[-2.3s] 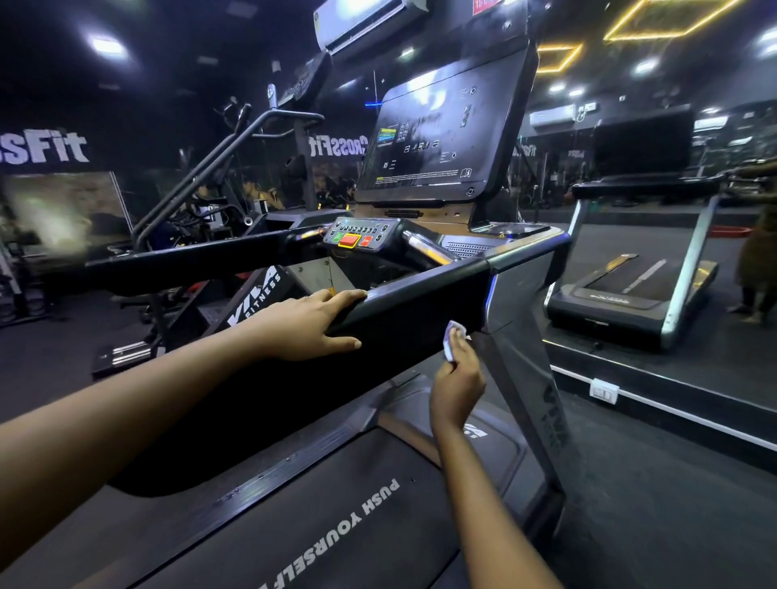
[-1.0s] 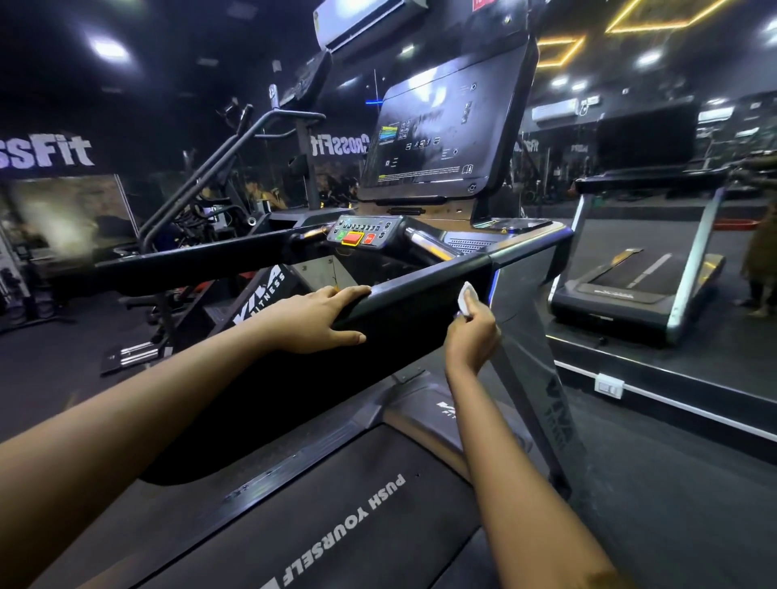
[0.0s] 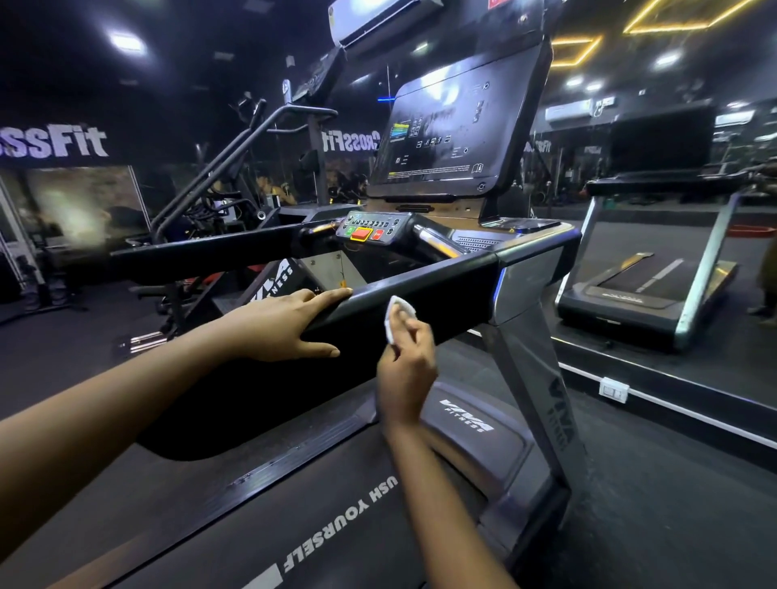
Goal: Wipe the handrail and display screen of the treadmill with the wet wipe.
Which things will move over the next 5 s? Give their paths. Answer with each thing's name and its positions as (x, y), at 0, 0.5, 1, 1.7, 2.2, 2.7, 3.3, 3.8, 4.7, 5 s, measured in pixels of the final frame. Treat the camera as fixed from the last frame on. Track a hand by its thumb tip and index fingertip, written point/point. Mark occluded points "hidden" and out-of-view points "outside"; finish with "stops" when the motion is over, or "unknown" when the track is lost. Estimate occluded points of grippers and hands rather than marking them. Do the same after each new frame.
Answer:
white wet wipe: (396, 316) (448, 289) (343, 334) (323, 387) (359, 297) (220, 347) (154, 374) outside (53, 434) (93, 350)
left hand: (340, 349)/(354, 278) (341, 349)/(356, 280) (281, 371)/(306, 290) (262, 374)/(286, 299) (235, 378)/(252, 302) (217, 386)/(222, 297) (162, 403)/(158, 311) outside outside/(13, 438) (45, 363)/(61, 354)
right hand: (399, 340)/(394, 307) (443, 312)/(443, 287) (357, 364)/(352, 326) (316, 427)/(321, 377) (365, 317)/(357, 293) (238, 374)/(217, 338) (166, 398)/(144, 361) outside (58, 424)/(52, 425) (94, 342)/(97, 347)

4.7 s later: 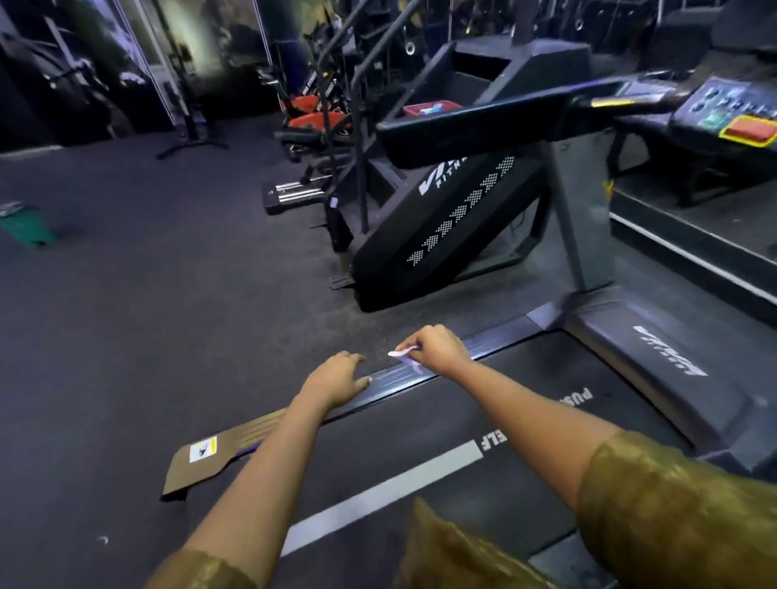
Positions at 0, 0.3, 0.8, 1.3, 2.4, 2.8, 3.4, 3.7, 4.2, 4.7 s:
white wet wipe: (404, 355) (435, 274) (570, 183) (742, 114) outside outside outside outside outside outside
left hand: (370, 368)/(362, 346) (392, 282)/(387, 266) (490, 196)/(494, 185) (639, 127)/(652, 109) outside outside outside outside outside outside
right hand: (409, 347)/(399, 344) (438, 266)/(434, 269) (580, 174)/(577, 173) (754, 106)/(758, 103) outside outside (771, 0)/(764, 1) outside outside outside

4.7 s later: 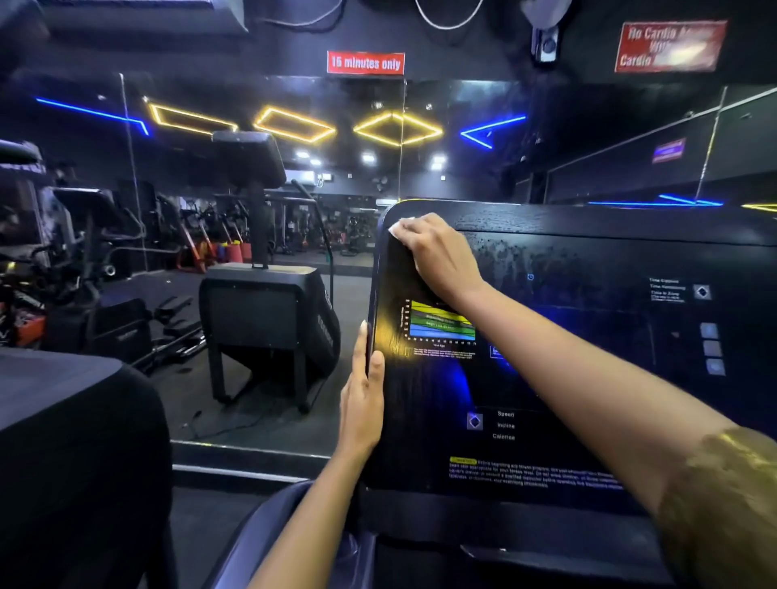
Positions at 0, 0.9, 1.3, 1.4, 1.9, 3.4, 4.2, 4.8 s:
white wet wipe: (401, 227) (430, 243) (420, 391) (422, 431) (443, 356) (509, 217) (452, 243) (499, 242)
left hand: (377, 342)/(363, 318) (377, 355)/(363, 318) (378, 353)/(364, 318) (378, 352)/(366, 318) (379, 350)/(364, 319) (434, 350)/(414, 309) stops
right hand: (410, 241)/(398, 235) (443, 267)/(423, 257) (435, 411)/(414, 398) (437, 448)/(416, 435) (459, 382)/(436, 369) (524, 242)/(499, 223) (465, 260)/(447, 253) (518, 256)/(496, 247)

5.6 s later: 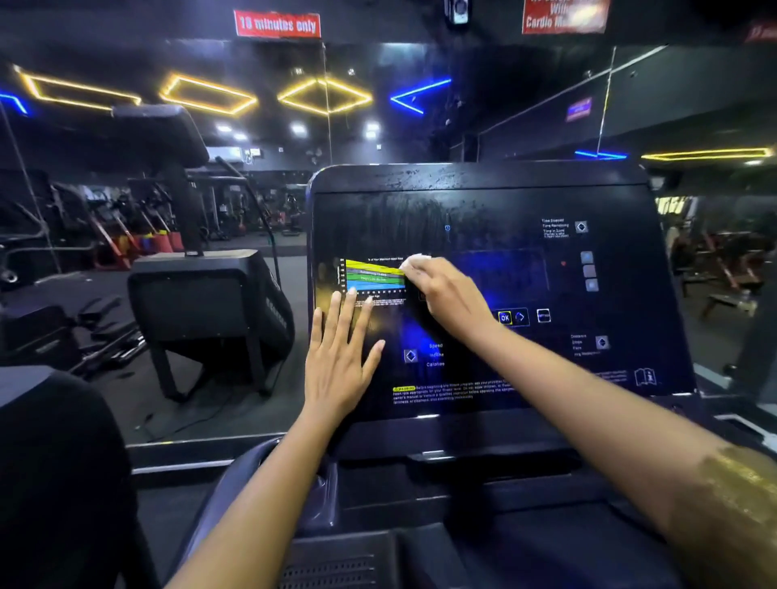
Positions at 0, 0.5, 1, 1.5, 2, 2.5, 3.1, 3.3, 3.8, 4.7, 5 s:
white wet wipe: (414, 264) (420, 377) (400, 414) (398, 423) (476, 440) (362, 421) (458, 430) (445, 445) (608, 436) (474, 393) (461, 248)
left hand: (377, 336)/(362, 297) (376, 349)/(361, 308) (377, 349)/(362, 308) (377, 349)/(362, 308) (377, 351)/(362, 309) (376, 353)/(363, 312) (410, 367)/(399, 324) (428, 379)/(415, 336) (429, 378)/(414, 337) (427, 378)/(414, 337) (417, 317)/(398, 281)
right hand: (417, 278)/(408, 269) (432, 375)/(414, 368) (413, 433)/(393, 422) (405, 446)/(386, 435) (497, 460)/(467, 446) (378, 438)/(365, 431) (472, 447)/(446, 436) (466, 465)/(441, 454) (621, 443)/(604, 439) (487, 387)/(467, 384) (472, 257)/(455, 254)

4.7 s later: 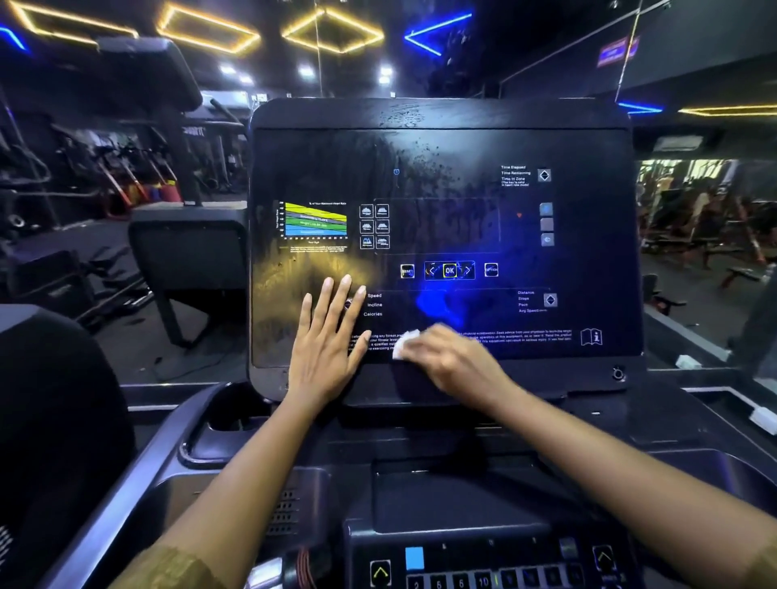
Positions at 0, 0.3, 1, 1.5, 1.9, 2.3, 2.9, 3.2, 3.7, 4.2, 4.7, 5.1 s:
white wet wipe: (406, 344) (406, 194) (358, 134) (472, 132) (426, 292) (427, 133) (421, 166) (406, 252) (428, 221) (417, 340) (370, 354) (339, 394)
left hand: (364, 327)/(354, 286) (355, 265)/(339, 227) (365, 260)/(346, 220) (366, 255)/(346, 221) (363, 258)/(346, 220) (364, 259)/(345, 221) (364, 258)/(347, 220) (364, 255)/(345, 221) (368, 286)/(355, 247) (360, 312)/(350, 272) (335, 316)/(324, 277) (337, 318)/(323, 279)
right hand: (418, 337)/(400, 334) (416, 204)/(401, 200) (370, 152)/(357, 150) (476, 152)/(460, 142) (442, 307)/(420, 301) (432, 144)/(419, 146) (429, 180)/(412, 180) (419, 273)/(400, 268) (439, 234)/(422, 230) (425, 339)/(407, 335) (374, 372)/(358, 364) (354, 401)/(338, 398)

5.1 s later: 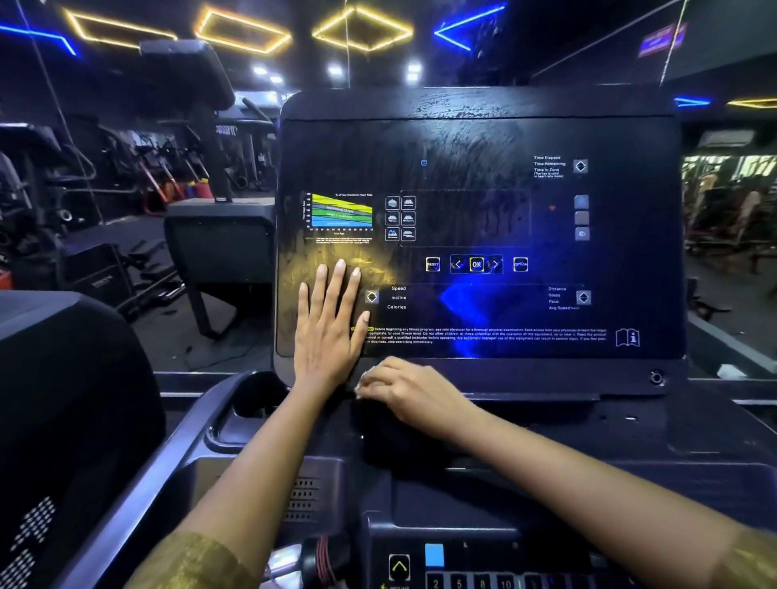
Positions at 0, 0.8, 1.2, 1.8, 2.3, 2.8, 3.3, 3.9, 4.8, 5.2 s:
white wet wipe: (361, 386) (574, 399) (557, 231) (508, 349) (530, 265) (561, 201) (581, 327) (617, 345) (677, 297) (671, 313)
left hand: (361, 310)/(348, 270) (466, 311)/(460, 266) (460, 285)/(440, 247) (460, 283)/(437, 245) (461, 284)/(438, 246) (461, 285)/(438, 247) (500, 299)/(483, 257) (535, 314)/(521, 271) stops
right hand: (376, 394)/(360, 389) (588, 413)/(565, 394) (574, 242)/(555, 219) (520, 353)/(500, 354) (546, 282)/(525, 281) (574, 208)/(552, 204) (605, 315)/(579, 311) (637, 354)/(611, 345) (694, 311)/(669, 303) (678, 330)/(663, 314)

